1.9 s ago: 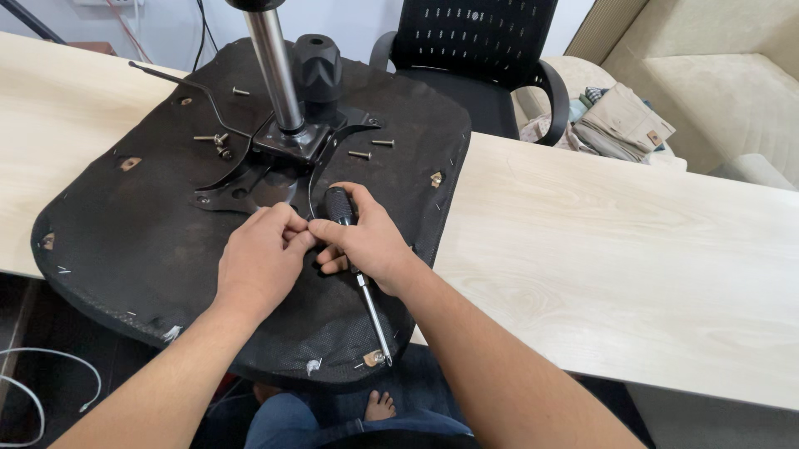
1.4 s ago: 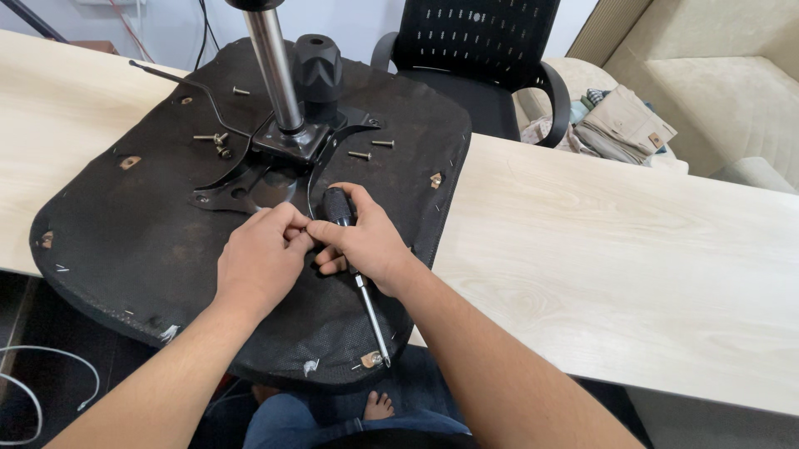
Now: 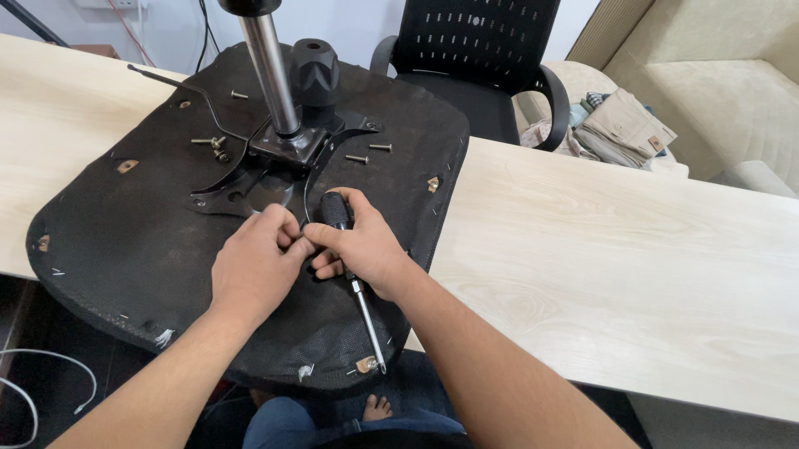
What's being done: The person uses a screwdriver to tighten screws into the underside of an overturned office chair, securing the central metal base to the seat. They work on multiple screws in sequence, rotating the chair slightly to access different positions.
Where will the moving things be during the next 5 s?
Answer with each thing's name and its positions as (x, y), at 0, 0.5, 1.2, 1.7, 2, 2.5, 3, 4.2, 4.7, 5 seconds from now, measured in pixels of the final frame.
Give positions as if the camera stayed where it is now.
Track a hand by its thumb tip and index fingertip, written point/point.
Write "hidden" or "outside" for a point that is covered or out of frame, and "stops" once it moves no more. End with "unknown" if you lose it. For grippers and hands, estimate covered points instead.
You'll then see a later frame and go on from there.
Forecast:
left hand: (307, 242)/(295, 240) (306, 236)/(288, 243) (305, 237)/(288, 240) (300, 233)/(289, 235) (314, 241)/(291, 255) (313, 246)/(305, 247) (306, 242)/(305, 235) (307, 266)/(304, 263) (239, 249)/(230, 244) (224, 242)/(207, 230)
right hand: (308, 229)/(325, 199) (308, 227)/(326, 199) (313, 214)/(326, 199) (311, 220)/(326, 201) (313, 221)/(325, 205) (314, 220)/(329, 203) (314, 218)/(326, 205) stops

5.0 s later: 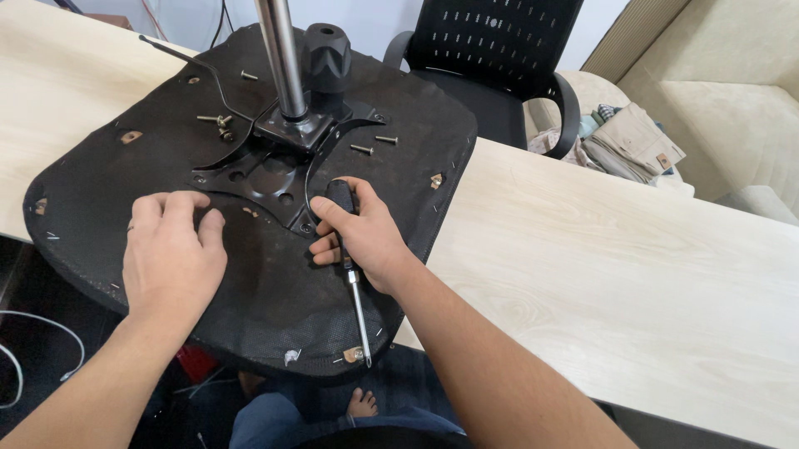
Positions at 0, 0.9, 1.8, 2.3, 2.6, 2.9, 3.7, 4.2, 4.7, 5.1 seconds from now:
black-handled screwdriver: (351, 269) (354, 287) (351, 286) (350, 288) (348, 288) (349, 288) (412, 233) (404, 226) (369, 231) (360, 226)
left hand: (217, 219)/(200, 206) (217, 218)/(165, 199) (227, 218)/(203, 187) (207, 215)/(205, 197) (216, 236)/(213, 207) (218, 211)/(208, 208) (153, 259)/(56, 281) (153, 253)/(61, 261) (174, 240)/(101, 201) (277, 229)/(265, 200)
right hand: (315, 200)/(328, 188) (314, 224)/(329, 203) (317, 216)/(329, 199) (313, 218)/(326, 199) (310, 218)/(324, 200) (311, 218)/(325, 199) (474, 180)/(440, 186) (473, 176)/(449, 182) (423, 170)/(419, 184) (412, 167)/(409, 182)

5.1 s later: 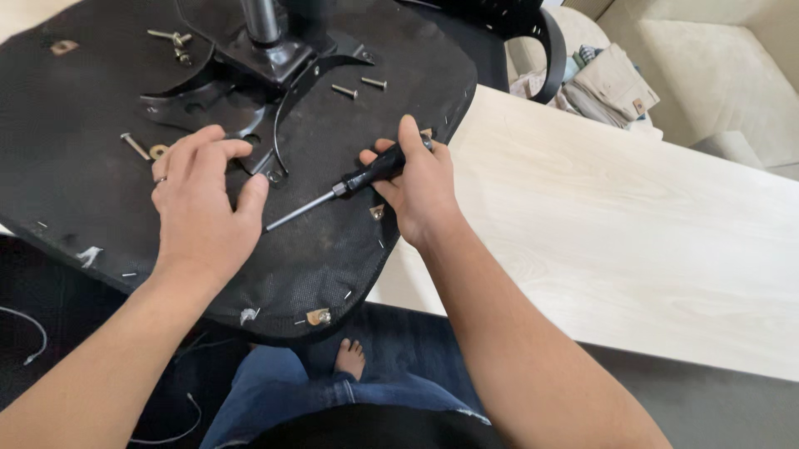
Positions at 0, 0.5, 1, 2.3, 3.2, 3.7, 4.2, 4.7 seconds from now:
black-handled screwdriver: (348, 186) (352, 182) (357, 177) (409, 147) (379, 147) (371, 139) (376, 139) (361, 120)
left hand: (254, 187)/(238, 152) (286, 195)/(280, 182) (310, 207)/(304, 196) (367, 210)/(367, 203) (371, 218)/(363, 213) (373, 215)/(365, 212) (374, 215)/(362, 214) (371, 213)/(357, 209)
right hand: (411, 120)/(403, 138) (415, 114)/(411, 134) (418, 109)/(413, 130) (396, 54)/(410, 52) (319, 71)/(315, 16) (325, 62)/(315, 11) (343, 59)/(333, 48) (325, 29)/(323, 9)

